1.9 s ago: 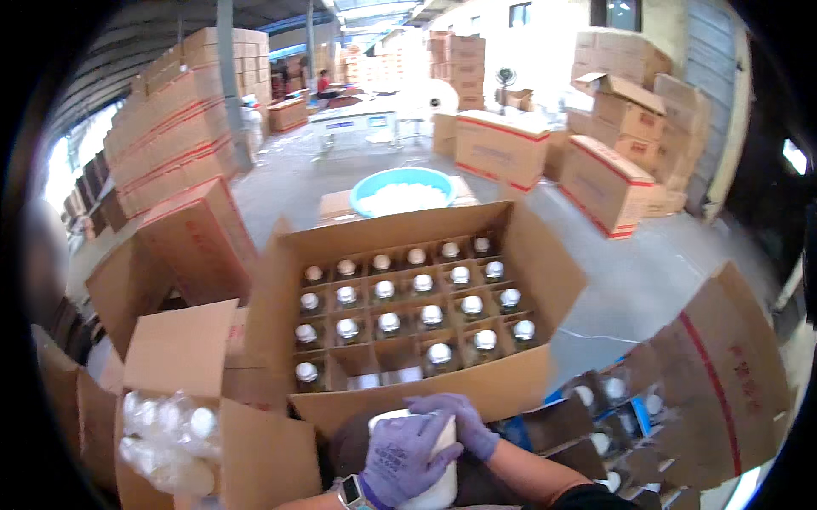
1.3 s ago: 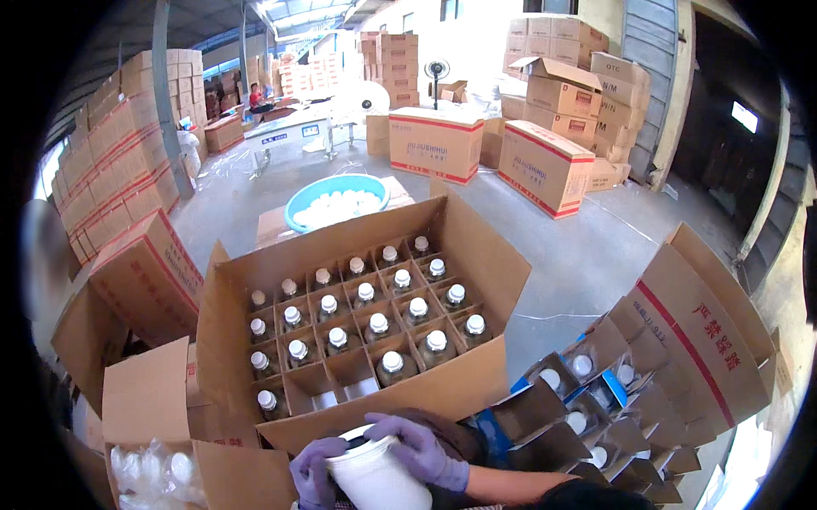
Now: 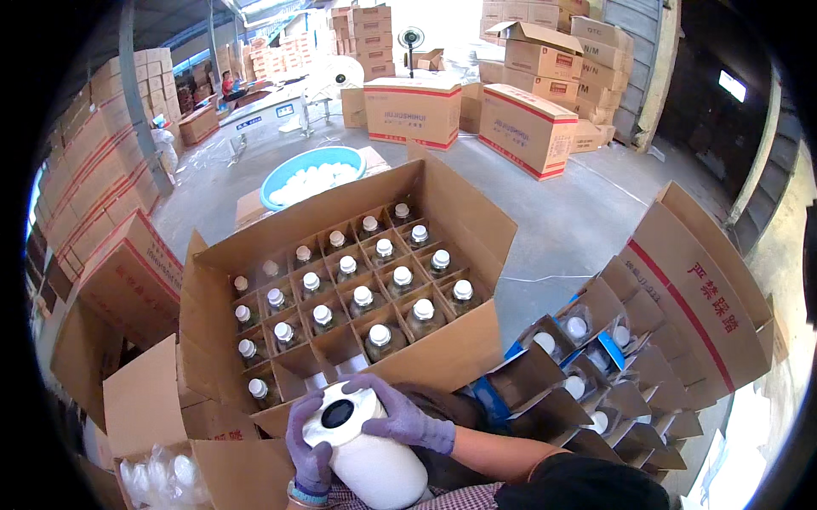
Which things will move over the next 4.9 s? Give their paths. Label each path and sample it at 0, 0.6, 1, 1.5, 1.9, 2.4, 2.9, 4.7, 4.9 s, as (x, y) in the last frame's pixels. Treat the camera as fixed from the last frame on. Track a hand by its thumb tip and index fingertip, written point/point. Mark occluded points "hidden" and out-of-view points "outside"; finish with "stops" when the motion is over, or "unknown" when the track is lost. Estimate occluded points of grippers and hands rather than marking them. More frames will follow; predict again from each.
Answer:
white thermos jug: (370, 453) (378, 455) (372, 447) outside outside outside (395, 500) outside (326, 500)
left hand: (328, 443)/(320, 401) (348, 466)/(344, 430) (320, 413)/(313, 404) (368, 470)/(362, 443) (383, 501)/(380, 462) outside/(370, 475) outside/(367, 471) outside/(244, 504) outside/(293, 478)
right hand: (358, 424)/(347, 389) (367, 400)/(351, 410) (381, 435)/(351, 421) outside outside outside/(346, 505) (428, 487)/(397, 475) (443, 393)/(431, 395) (434, 393)/(426, 401)

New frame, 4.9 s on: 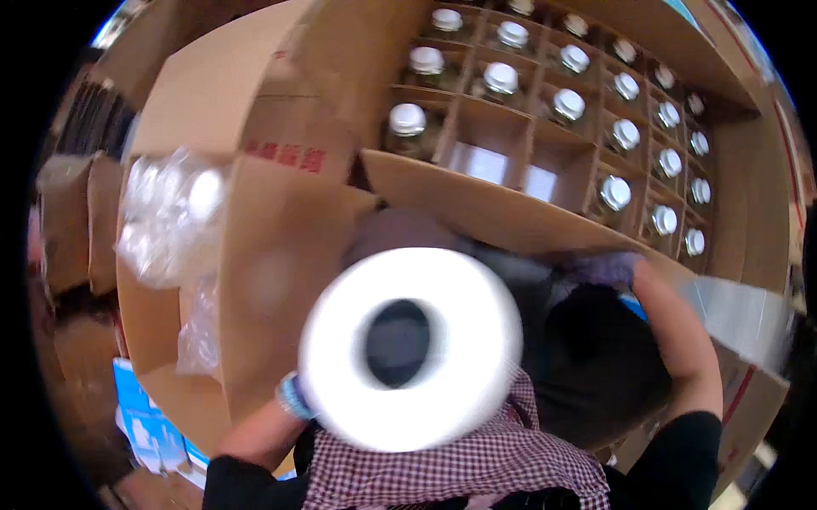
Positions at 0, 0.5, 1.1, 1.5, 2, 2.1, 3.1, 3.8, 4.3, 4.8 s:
white thermos jug: (408, 351) (557, 385) (554, 383) (560, 383) (573, 364) (566, 371) (587, 507) (568, 394) (526, 458) (523, 440)
green-handled tool: hidden hidden hidden (254, 337) (254, 337) (264, 344) (451, 430) (658, 422) outside outside
open cardboard box: (211, 242) (211, 242) (221, 270) (184, 328) (200, 334) (197, 272) stops
left hand: (380, 360)/(376, 279) (424, 296)/(441, 266) (339, 275)/(325, 250) (313, 319)/(276, 281) (270, 332)/(235, 302) (240, 378)/(217, 346) outside (523, 431)/(553, 332) (484, 464)/(561, 401) (477, 455)/(546, 386)
right hand: (577, 279)/(559, 274) (581, 412)/(588, 346) (575, 401)/(582, 337) (589, 373)/(590, 321) (600, 338)/(599, 298) (592, 345)/(586, 307) outside/(452, 504) (650, 451)/(668, 440) outside (588, 496)/outside

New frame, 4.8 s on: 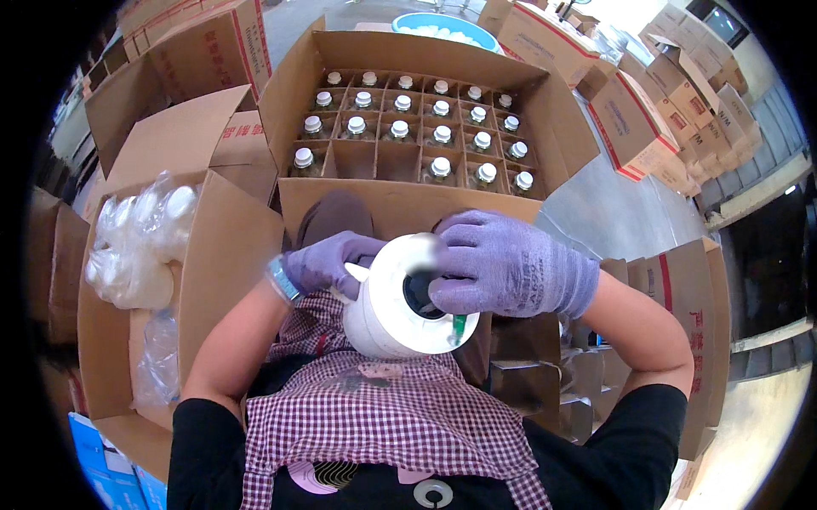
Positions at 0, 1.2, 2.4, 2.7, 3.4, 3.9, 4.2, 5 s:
white thermos jug: (402, 301) (396, 250) (396, 250) (396, 250) (396, 250) (388, 250) (497, 241) (587, 453)
green-handled tool: (457, 324) (506, 186) (503, 195) stops
clear plastic bag: hidden (175, 229) (362, 45) (427, 64) (393, 166) (398, 208) (520, 229) (587, 443)
left hand: (362, 302)/(403, 261) (176, 240)/(174, 260) (248, 5)/outside (332, 20)/(393, 33) (346, 154)/(356, 146) (348, 289)/(346, 271) (471, 285)/(470, 279) (373, 191)/(384, 188)
right hand: (462, 294)/(445, 291) (503, 198)/(517, 180) (370, 113)/(513, 60) (420, 89)/(448, 73) (430, 197)/(429, 183) (417, 334)/(415, 312) (470, 314)/(527, 287) (602, 485)/(615, 477)

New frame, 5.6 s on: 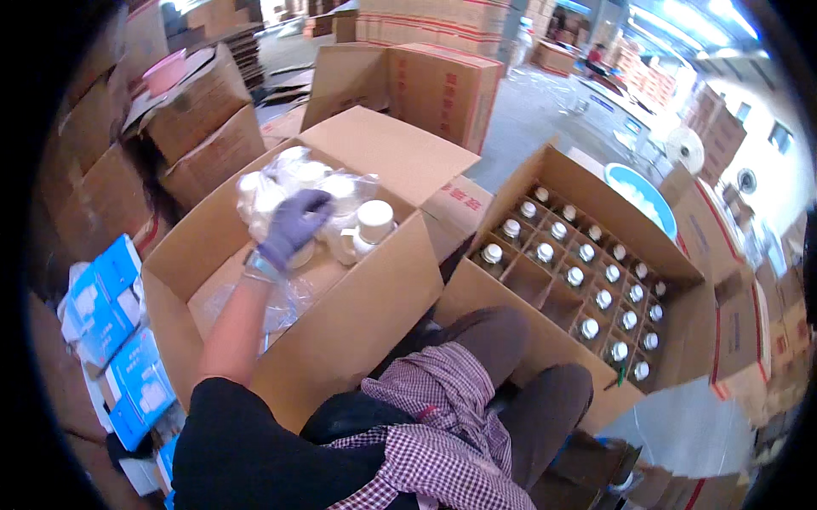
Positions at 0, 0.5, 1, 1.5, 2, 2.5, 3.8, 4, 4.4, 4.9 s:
white thermos jug: (364, 237) (364, 237) (370, 228) (470, 394) (456, 379) (477, 391) (584, 379) (636, 389) (625, 418) (612, 402)
white thermos cup lid: (375, 217) (370, 224) (422, 208) (529, 450) (590, 320) stops
white thermos base with black center: hidden hidden hidden (446, 386) (420, 360) (473, 350) (588, 323) (574, 289) (568, 298) (568, 298)
silver glass thermos liner: (490, 258) (490, 258) (490, 258) (490, 258) (490, 258) (490, 258) (490, 258) (490, 258) (495, 247) (580, 266)
left hand: (330, 209)/(327, 199) (349, 243)/(342, 238) (356, 201)/(364, 184) (438, 384)/(472, 334) (421, 331)/(417, 313) (447, 389)/(479, 340) (567, 338)/(572, 314) (564, 318)/(569, 272) (486, 261)/(492, 238) (515, 273)/(551, 226)
right hand: (607, 506)/(618, 505) (621, 414)/(631, 405) (521, 354)/(556, 291) (555, 445)/(544, 432) (583, 321)/(611, 308) (529, 424)/(539, 406) (630, 438)/(622, 417) (644, 442)/(667, 434) (620, 464)/(642, 458) (661, 465)/(666, 436)

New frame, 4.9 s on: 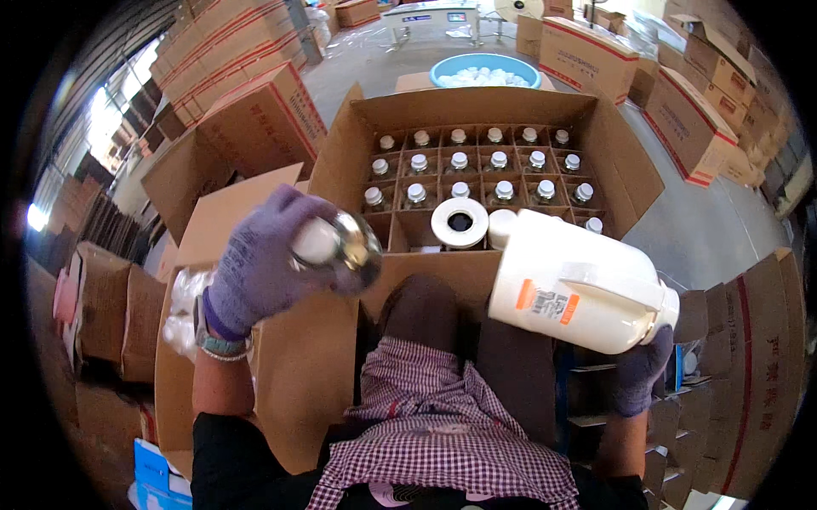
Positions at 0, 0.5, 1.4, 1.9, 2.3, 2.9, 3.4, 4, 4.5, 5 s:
white thermos jug: (577, 286) (466, 348) (384, 367) (371, 371) (372, 364) (366, 326) (380, 289) (400, 276) (459, 336) (461, 349)
white thermos cup lid: (502, 227) (502, 227) (502, 227) (502, 227) (502, 227) (497, 229) (486, 311) (489, 306) (452, 389) hidden
white thermos base with black center: (460, 222) (460, 222) (460, 222) (460, 222) (460, 222) (460, 222) (460, 222) (460, 222) (455, 223) (445, 241)
silver glass thermos liner: (336, 251) (400, 403) (456, 393) (434, 399) (424, 371) (430, 325) hidden hidden (452, 316) (458, 334)
left hand: (336, 276)/(328, 212) (386, 429)/(381, 397) (331, 379)/(348, 359) (372, 363)/(382, 336) (354, 349)/(367, 324) (306, 330)/(326, 308) (330, 329)/(331, 303) (355, 343)/(351, 310) (436, 327)/(441, 315) (411, 265)/(440, 232)
right hand: (669, 327)/(656, 288) (523, 310)/(520, 303) (436, 460)/(476, 359) (409, 465)/(445, 361) (413, 433)/(403, 360) (501, 241)/(497, 213) (489, 318)/(491, 269) (495, 328)/(492, 302) (456, 248)/(449, 219) (464, 227)/(470, 186)

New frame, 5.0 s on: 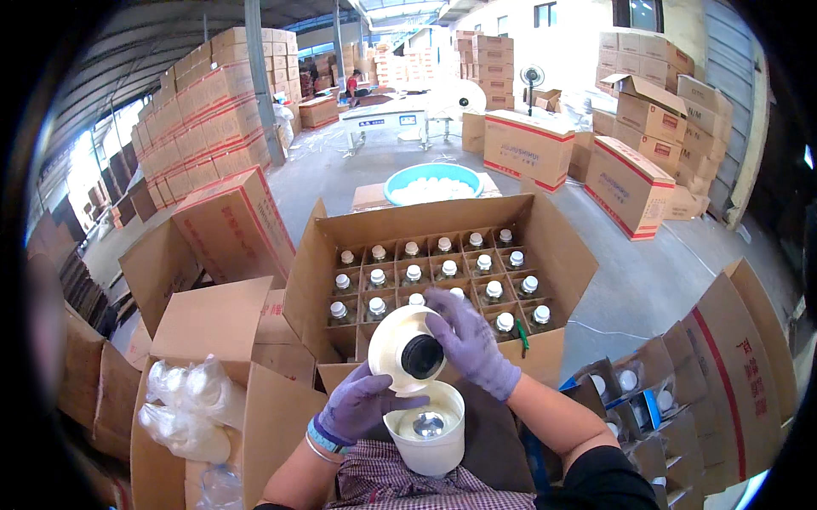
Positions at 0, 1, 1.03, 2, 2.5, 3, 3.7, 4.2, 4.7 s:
white thermos jug: (428, 433) (428, 433) (428, 433) (422, 436) (408, 434) (396, 471) (444, 435) (439, 445) (428, 438)
white thermos base with black center: (408, 349) (428, 391) (436, 391) (417, 380) (396, 382) (407, 450) (459, 403) (462, 402) (432, 408)
left hand: (382, 372)/(404, 342) (442, 447)/(425, 390) (446, 442)/(433, 395) (388, 384)/(410, 386) (370, 389)/(374, 382) (446, 431)/(448, 399) (433, 479)/(416, 426) (422, 453)/(410, 419) (395, 454)/(406, 426)
right hand: (424, 337)/(426, 302) (428, 396)/(419, 364) (432, 400)/(419, 370) (442, 375)/(427, 379) (470, 396)/(446, 396) (431, 498)/(383, 480) (427, 424)/(415, 391) (423, 393)/(429, 376) (522, 324)/(529, 323)

